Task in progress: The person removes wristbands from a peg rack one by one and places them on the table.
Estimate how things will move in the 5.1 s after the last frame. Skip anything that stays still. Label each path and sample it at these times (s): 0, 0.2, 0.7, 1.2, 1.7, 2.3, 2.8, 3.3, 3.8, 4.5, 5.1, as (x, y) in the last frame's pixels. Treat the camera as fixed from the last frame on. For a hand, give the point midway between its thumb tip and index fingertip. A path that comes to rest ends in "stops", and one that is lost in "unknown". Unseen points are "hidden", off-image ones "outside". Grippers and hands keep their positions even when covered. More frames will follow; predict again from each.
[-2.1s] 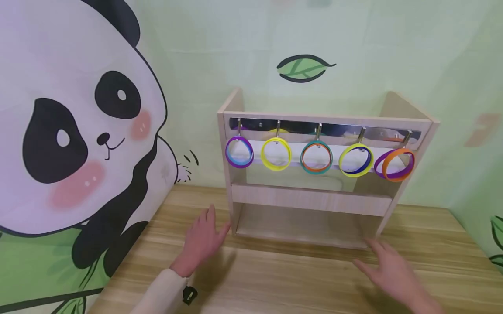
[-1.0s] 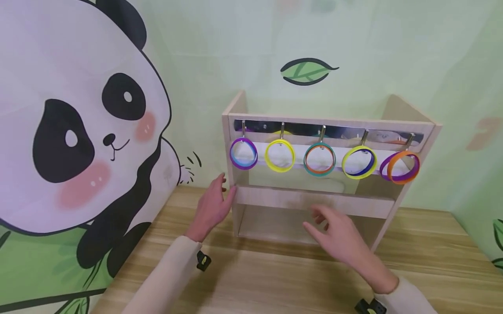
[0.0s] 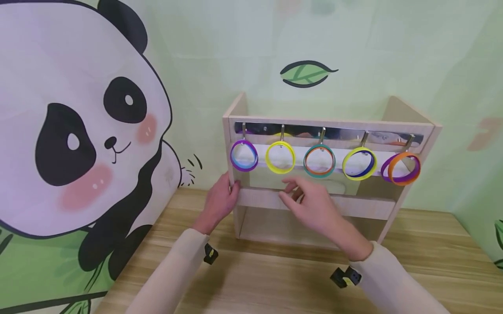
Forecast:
purple wristband: (244, 156) (244, 156) (244, 156) (244, 156) (244, 156) (244, 156) (245, 157) (244, 158) (244, 159) (246, 160) (261, 181)
right hand: (276, 187) (272, 179) (257, 159) (247, 148) (244, 146) (244, 145) (246, 144) (246, 144) (246, 143) (247, 144) (259, 163)

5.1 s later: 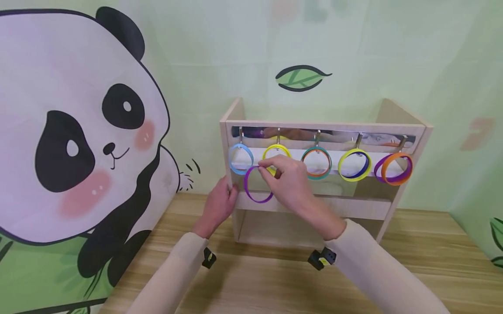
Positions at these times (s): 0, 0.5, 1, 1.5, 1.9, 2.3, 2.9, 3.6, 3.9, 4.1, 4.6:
purple wristband: (259, 184) (278, 211) (291, 235) (295, 254) (296, 264) (290, 274) (280, 280) (273, 279) (271, 279) (269, 278) (266, 273)
right hand: (256, 165) (273, 191) (283, 215) (285, 232) (287, 243) (281, 252) (272, 259) (266, 259) (264, 258) (261, 257) (259, 253)

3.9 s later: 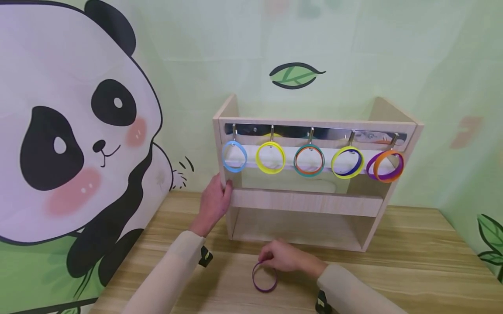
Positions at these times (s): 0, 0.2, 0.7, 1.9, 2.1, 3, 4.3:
purple wristband: (265, 277) (263, 276) (260, 270) stops
right hand: (258, 256) (255, 255) (253, 251) (252, 246) (254, 243) (257, 232) (251, 181)

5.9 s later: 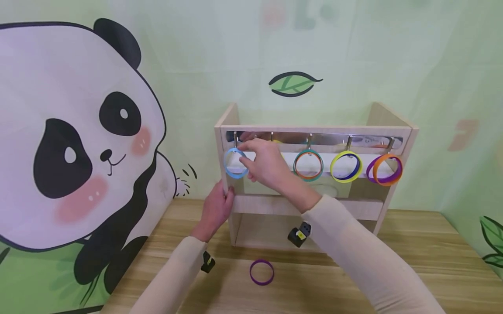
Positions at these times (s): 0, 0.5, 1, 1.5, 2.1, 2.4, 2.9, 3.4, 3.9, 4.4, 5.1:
light blue wristband: (236, 163) (235, 163) (235, 164) (236, 166) (238, 169) (244, 174) (251, 183) (272, 199) (286, 226) (294, 240) (299, 257)
right hand: (237, 155) (236, 155) (237, 156) (237, 155) (240, 159) (246, 163) (253, 172) (266, 182) (277, 206) (284, 220) (289, 238)

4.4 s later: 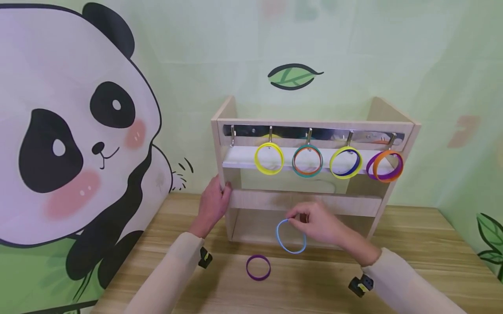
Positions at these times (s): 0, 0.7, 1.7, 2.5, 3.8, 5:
light blue wristband: (292, 236) (296, 253) (289, 272) stops
right hand: (282, 216) (286, 234) (279, 251) (278, 250) (278, 224) (278, 162)

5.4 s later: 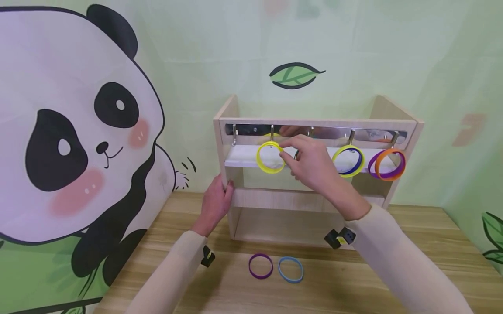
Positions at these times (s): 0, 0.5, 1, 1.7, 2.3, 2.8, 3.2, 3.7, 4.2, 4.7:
yellow wristband: (271, 158) (272, 157) (270, 158) (272, 159) (270, 159) (271, 160) (271, 160) (271, 161) (272, 161) (275, 169)

